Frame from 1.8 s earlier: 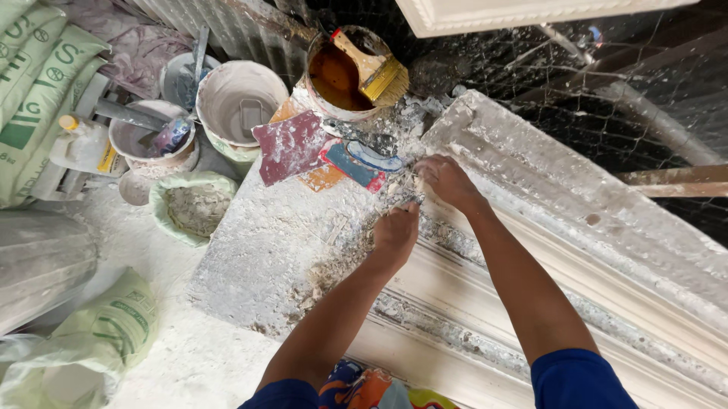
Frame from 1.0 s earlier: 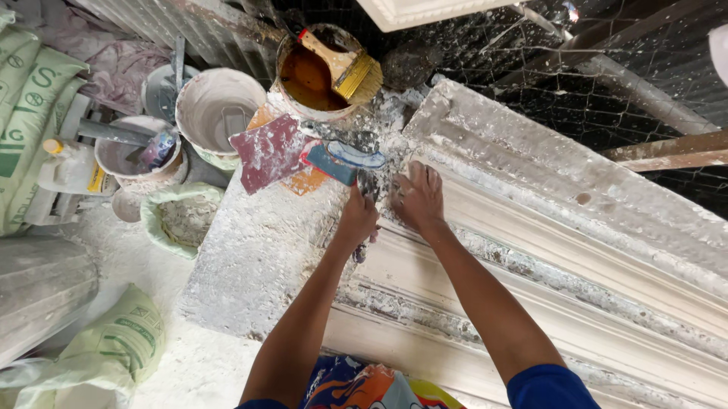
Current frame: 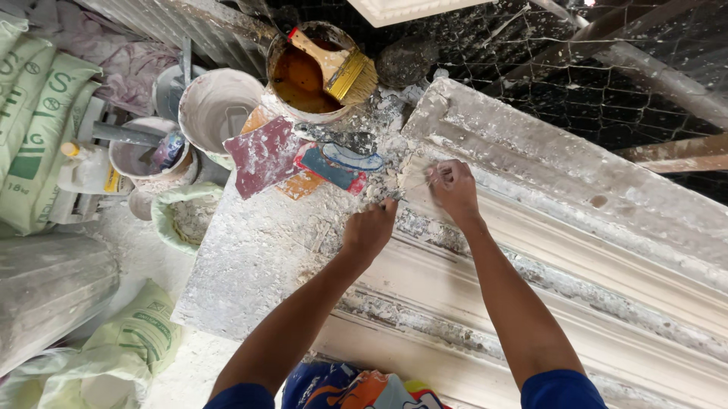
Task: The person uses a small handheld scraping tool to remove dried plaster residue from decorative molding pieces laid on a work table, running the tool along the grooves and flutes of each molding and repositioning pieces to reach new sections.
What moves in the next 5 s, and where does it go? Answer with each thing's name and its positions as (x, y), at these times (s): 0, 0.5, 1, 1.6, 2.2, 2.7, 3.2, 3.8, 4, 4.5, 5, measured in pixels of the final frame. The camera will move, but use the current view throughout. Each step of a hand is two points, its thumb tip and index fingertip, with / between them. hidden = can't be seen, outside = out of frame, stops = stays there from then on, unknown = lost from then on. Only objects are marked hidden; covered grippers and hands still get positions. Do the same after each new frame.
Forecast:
small metal putty scraper: (388, 200) (387, 195) (384, 187) (403, 187) (391, 174) (325, 253) (440, 302) (414, 254) (410, 248) (500, 278) (382, 235)
left hand: (384, 213)/(383, 202) (384, 212)/(382, 206) (379, 208)/(378, 196) (393, 183)/(384, 173) (389, 184)/(386, 161) (332, 257)/(321, 250) (447, 311)/(439, 286) (391, 272)/(406, 250) (380, 247)/(406, 243) (489, 269)/(487, 269) (350, 217)/(383, 228)
right hand: (426, 172)/(436, 169) (423, 182)/(427, 175) (428, 182)/(430, 190) (421, 196)/(423, 199) (440, 175)/(437, 173) (479, 182)/(475, 195) (473, 327)/(475, 303) (510, 336)/(522, 322) (513, 342)/(537, 328) (521, 350)/(546, 335) (517, 351)/(540, 338)

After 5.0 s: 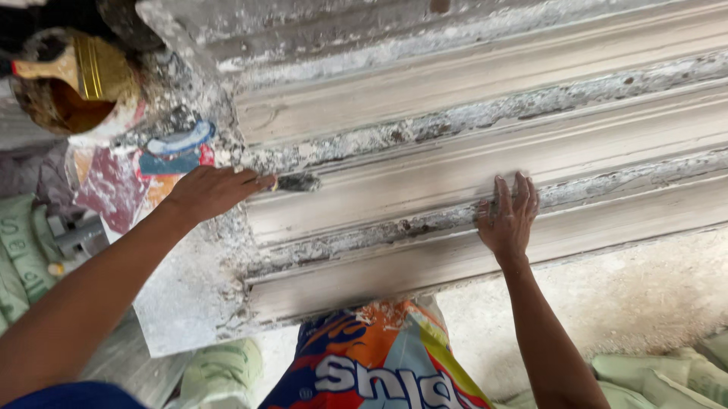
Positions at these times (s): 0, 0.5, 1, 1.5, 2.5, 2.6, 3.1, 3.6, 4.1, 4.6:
small metal putty scraper: (282, 182) (306, 174) (316, 181) (471, 140) outside outside outside outside outside outside
left hand: (238, 186)/(276, 175) (303, 193)/(295, 177) (281, 187)/(300, 177) (454, 138)/(450, 135) outside outside outside outside outside outside
right hand: (484, 202)/(497, 176) (357, 195)/(366, 168) (475, 178)/(482, 156) (523, 188)/(554, 169) outside outside outside outside outside outside

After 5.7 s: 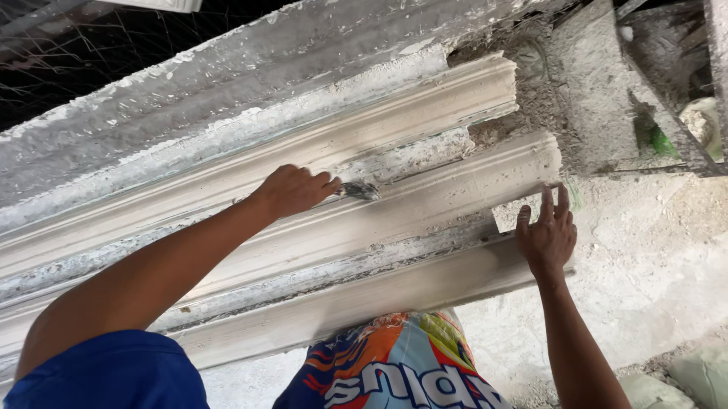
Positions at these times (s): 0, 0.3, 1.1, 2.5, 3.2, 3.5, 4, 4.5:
small metal putty scraper: (348, 189) (420, 172) (445, 159) (477, 148) (534, 128) (448, 195) (409, 236) (434, 275)
left hand: (313, 188)/(333, 179) (395, 172)/(407, 162) (428, 161)/(434, 155) (471, 143)/(474, 138) (516, 125)/(516, 124) (445, 211)/(440, 193) (406, 267)/(401, 238) (437, 316)/(435, 290)
right hand: (525, 207)/(547, 184) (523, 208)/(549, 185) (518, 212)/(545, 189) (520, 213)/(547, 188) (526, 209)/(549, 184) (526, 205)/(551, 180) (505, 208)/(497, 195) (438, 297)/(427, 276)

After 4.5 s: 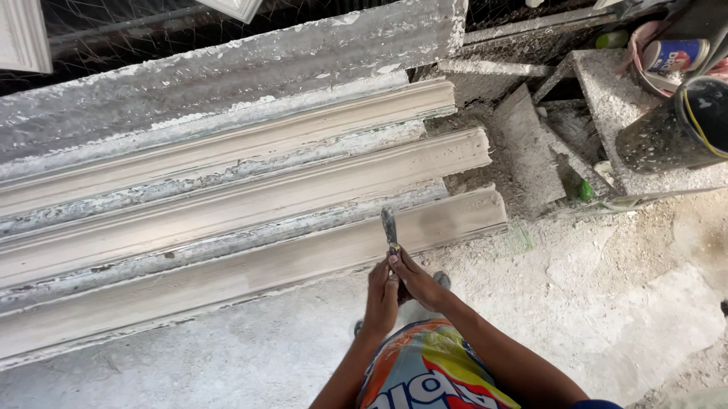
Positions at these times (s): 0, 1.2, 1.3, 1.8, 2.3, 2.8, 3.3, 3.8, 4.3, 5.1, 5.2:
small metal putty scraper: (391, 241) (500, 228) (515, 227) (508, 234) (491, 188) (496, 180) (504, 164) (487, 155) (470, 128) (488, 112) (462, 109)
left hand: (393, 278)/(392, 256) (423, 222)/(418, 207) (423, 222)/(418, 207) (423, 218)/(417, 202) (411, 160)/(398, 147) (406, 161)/(392, 148) (407, 167)/(393, 151) (407, 170)/(393, 154) (409, 173)/(394, 157) stops
right hand: (393, 255)/(386, 247) (513, 240)/(508, 234) (522, 235)/(516, 229) (511, 238)/(504, 236) (504, 195)/(498, 192) (505, 190)/(498, 185) (504, 168)/(497, 168) (495, 158)/(491, 158) (477, 137)/(471, 133) (485, 114)/(474, 118) (476, 111)/(465, 115)

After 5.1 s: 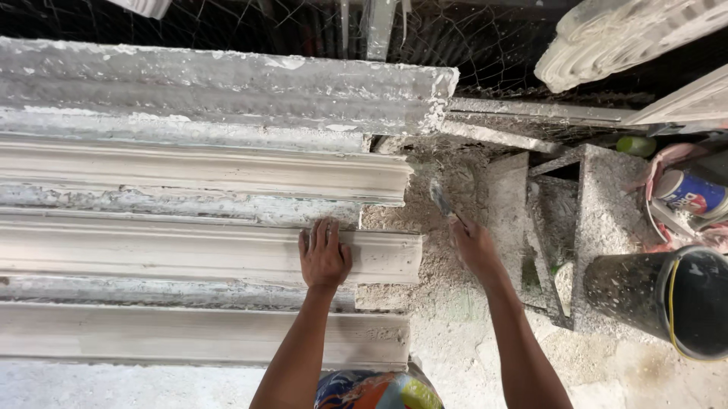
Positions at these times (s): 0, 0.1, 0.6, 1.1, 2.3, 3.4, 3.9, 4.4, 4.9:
small metal putty scraper: (448, 211) (420, 198) (441, 206) (454, 223) (411, 172) (370, 261) (213, 359) outside outside
left hand: (343, 245)/(335, 221) (343, 245)/(335, 221) (347, 243)/(337, 219) (338, 175)/(337, 156) (340, 171)/(339, 157) (341, 284)/(367, 280) (213, 380)/(232, 366) outside outside
right hand: (442, 215)/(433, 209) (432, 209)/(423, 204) (444, 212)/(439, 217) (454, 229)/(451, 217) (416, 189)/(426, 197) (377, 274)/(370, 273) (253, 361)/(262, 361) outside outside/(5, 365)

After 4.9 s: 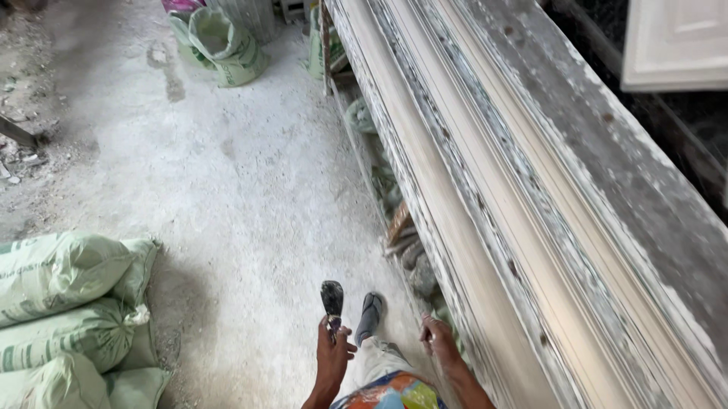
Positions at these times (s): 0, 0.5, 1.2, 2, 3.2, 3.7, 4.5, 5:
small metal putty scraper: (332, 311) (321, 194) (324, 65) (362, 44) (368, 47) (371, 62) (378, 75) (389, 91)
left hand: (343, 330)/(330, 316) (325, 208)/(320, 202) (317, 72)/(318, 69) (350, 33)/(359, 39) (368, 34)/(372, 43) (368, 51)/(374, 59) (374, 65)/(378, 71) (388, 85)/(392, 91)
right hand: (418, 316)/(410, 315) (387, 211)/(384, 213) (384, 130)/(380, 130) (377, 140)/(408, 159) (373, 130)/(392, 162) stops

